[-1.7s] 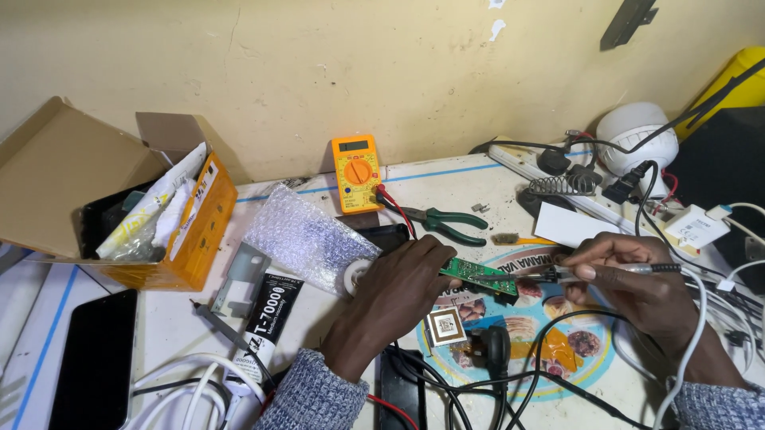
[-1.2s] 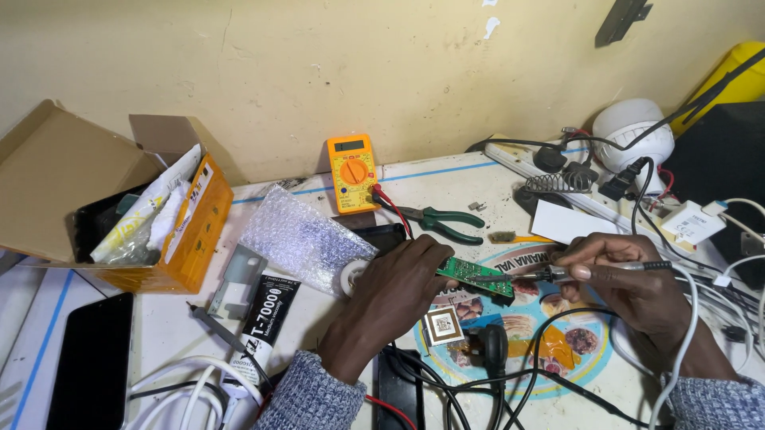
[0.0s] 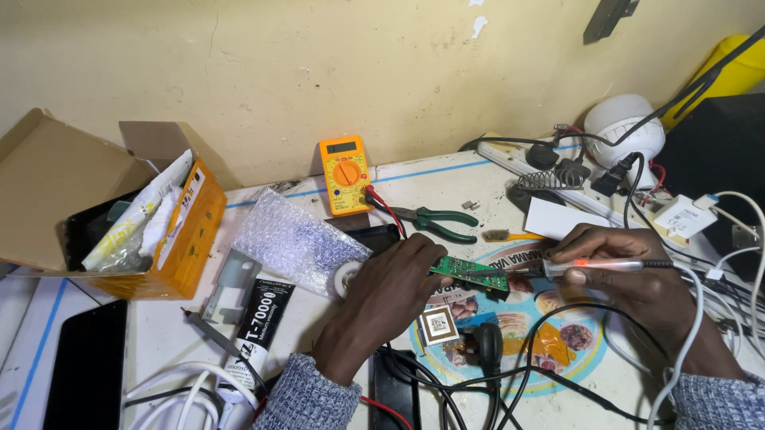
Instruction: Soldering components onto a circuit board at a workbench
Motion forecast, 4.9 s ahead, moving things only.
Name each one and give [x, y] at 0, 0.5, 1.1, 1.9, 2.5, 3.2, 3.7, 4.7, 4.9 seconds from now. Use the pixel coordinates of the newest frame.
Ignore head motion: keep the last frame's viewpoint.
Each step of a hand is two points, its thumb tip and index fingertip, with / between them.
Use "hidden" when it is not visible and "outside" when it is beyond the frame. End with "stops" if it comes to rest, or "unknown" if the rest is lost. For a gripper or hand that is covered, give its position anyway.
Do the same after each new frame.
green circuit board: [471, 274] [472, 274] [471, 271] [466, 260] [463, 258] [463, 255] stops
left hand: [445, 280]/[444, 261] [446, 279]/[444, 260] [449, 278]/[449, 253] [434, 280]/[437, 240] [428, 280]/[437, 245] stops
right hand: [568, 277]/[559, 264] [568, 275]/[557, 264] [569, 272]/[560, 263] [579, 265]/[571, 255] [561, 277]/[552, 263] [566, 280]/[561, 269] [556, 277]/[550, 262] stops

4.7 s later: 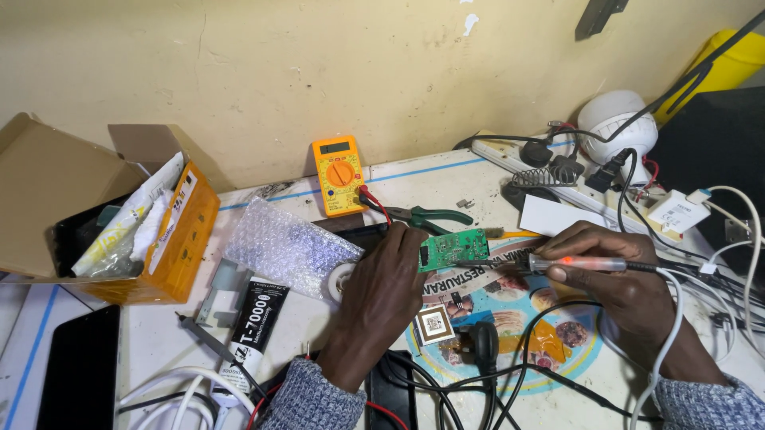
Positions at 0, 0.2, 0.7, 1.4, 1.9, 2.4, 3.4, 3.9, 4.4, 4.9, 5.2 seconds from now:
left hand: [419, 275]/[426, 243] [424, 275]/[426, 243] [424, 276]/[425, 244] [422, 277]/[426, 246] [422, 277]/[426, 244] [422, 275]/[426, 244] [424, 277]/[426, 242] [438, 276]/[424, 236] stops
right hand: [549, 273]/[543, 257] [548, 277]/[546, 260] [548, 284]/[545, 266] [577, 276]/[564, 265] [549, 281]/[550, 268] [550, 282]/[553, 269] [546, 279]/[548, 266] [552, 267]/[555, 255] [550, 264]/[553, 254] stops

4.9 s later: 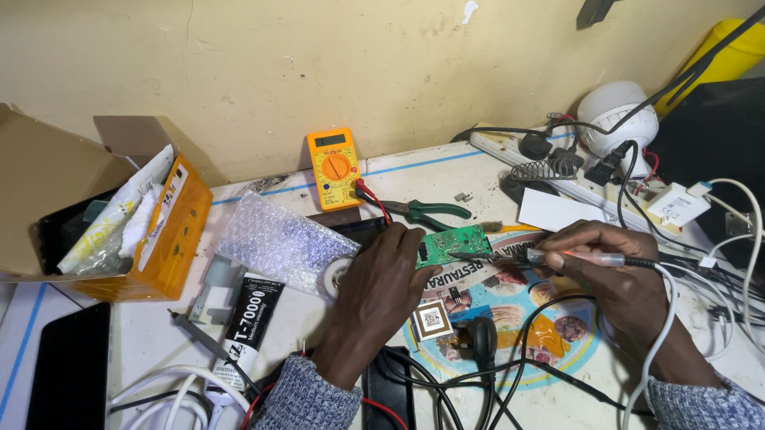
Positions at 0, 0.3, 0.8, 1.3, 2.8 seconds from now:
soldering iron with clear handle: [555, 257] [555, 258] [558, 250] [558, 253] [603, 231]
left hand: [435, 271]/[422, 242] [436, 271]/[423, 244] [434, 273]/[423, 240] [438, 270]/[425, 235] [445, 297]/[465, 302]
right hand: [545, 260]/[547, 249] [545, 262]/[548, 250] [556, 250]/[553, 244] [550, 253]/[550, 246] [604, 237]/[605, 219]

